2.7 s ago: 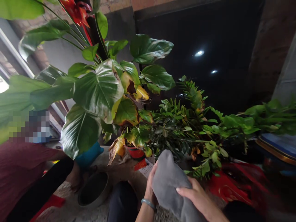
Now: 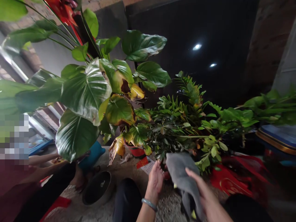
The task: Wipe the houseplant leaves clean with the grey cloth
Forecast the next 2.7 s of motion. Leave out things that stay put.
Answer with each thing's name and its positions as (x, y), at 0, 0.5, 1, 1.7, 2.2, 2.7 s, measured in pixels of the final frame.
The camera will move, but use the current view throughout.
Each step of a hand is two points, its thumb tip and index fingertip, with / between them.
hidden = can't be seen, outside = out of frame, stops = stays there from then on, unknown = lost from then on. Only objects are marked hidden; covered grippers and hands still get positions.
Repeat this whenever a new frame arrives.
grey cloth: (184, 180) (189, 153) (198, 147) (159, 154) (153, 147) (153, 149)
left hand: (158, 160)/(162, 157) (161, 162)/(163, 160) (167, 172)/(166, 165) (148, 157)/(159, 161) (149, 157)/(159, 157) unknown
right hand: (184, 167)/(181, 165) (189, 152)/(188, 150) (196, 151)/(195, 146) (160, 154)/(163, 152) (155, 154)/(157, 152) (157, 157)/(157, 153)

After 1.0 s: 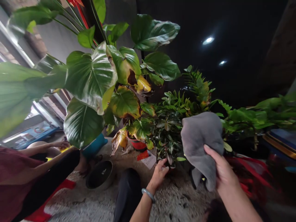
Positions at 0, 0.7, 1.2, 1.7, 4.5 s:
grey cloth: (203, 145) (162, 149) (155, 142) (156, 144) (153, 146)
left hand: (167, 167)/(167, 159) (149, 151)/(160, 155) (150, 151)/(160, 152) unknown
right hand: (200, 149)/(199, 144) (163, 149)/(166, 147) (158, 149)/(159, 146) (160, 152)/(159, 148) (157, 151)/(157, 148)

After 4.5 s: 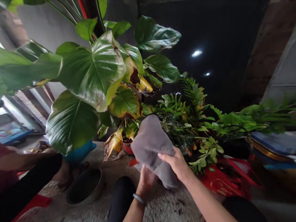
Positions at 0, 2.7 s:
grey cloth: (154, 149) (192, 160)
left hand: (148, 157)/(155, 154) (157, 163)/(159, 161)
right hand: (158, 155)/(157, 151) (194, 152)/(189, 149)

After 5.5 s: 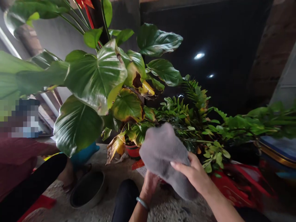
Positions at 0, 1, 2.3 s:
grey cloth: (166, 157) (169, 174) (173, 151)

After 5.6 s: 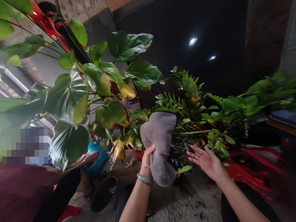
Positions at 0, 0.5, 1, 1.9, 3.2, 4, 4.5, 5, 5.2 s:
grey cloth: (160, 145) (166, 141) (167, 147) (185, 181) (184, 170) (152, 153) (135, 146) (134, 158) (155, 175)
left hand: (157, 144)/(158, 145) (163, 140)/(163, 140) (166, 148)/(165, 144) (189, 178)/(186, 168) (181, 175)/(178, 158) (152, 154)/(153, 154) (138, 150)/(137, 149) (133, 155)/(133, 154) (153, 170)/(154, 168)

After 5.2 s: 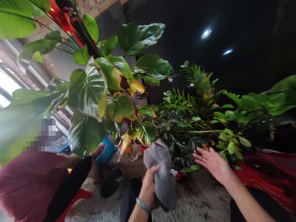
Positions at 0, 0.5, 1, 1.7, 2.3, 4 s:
grey cloth: (160, 170) (158, 159) (145, 142) (153, 148) (164, 149) (187, 146)
left hand: (159, 166)/(160, 164) (157, 158)/(157, 157) (146, 148)/(144, 147) (152, 149)/(152, 149) (163, 157)/(163, 153) (184, 150)/(182, 140)

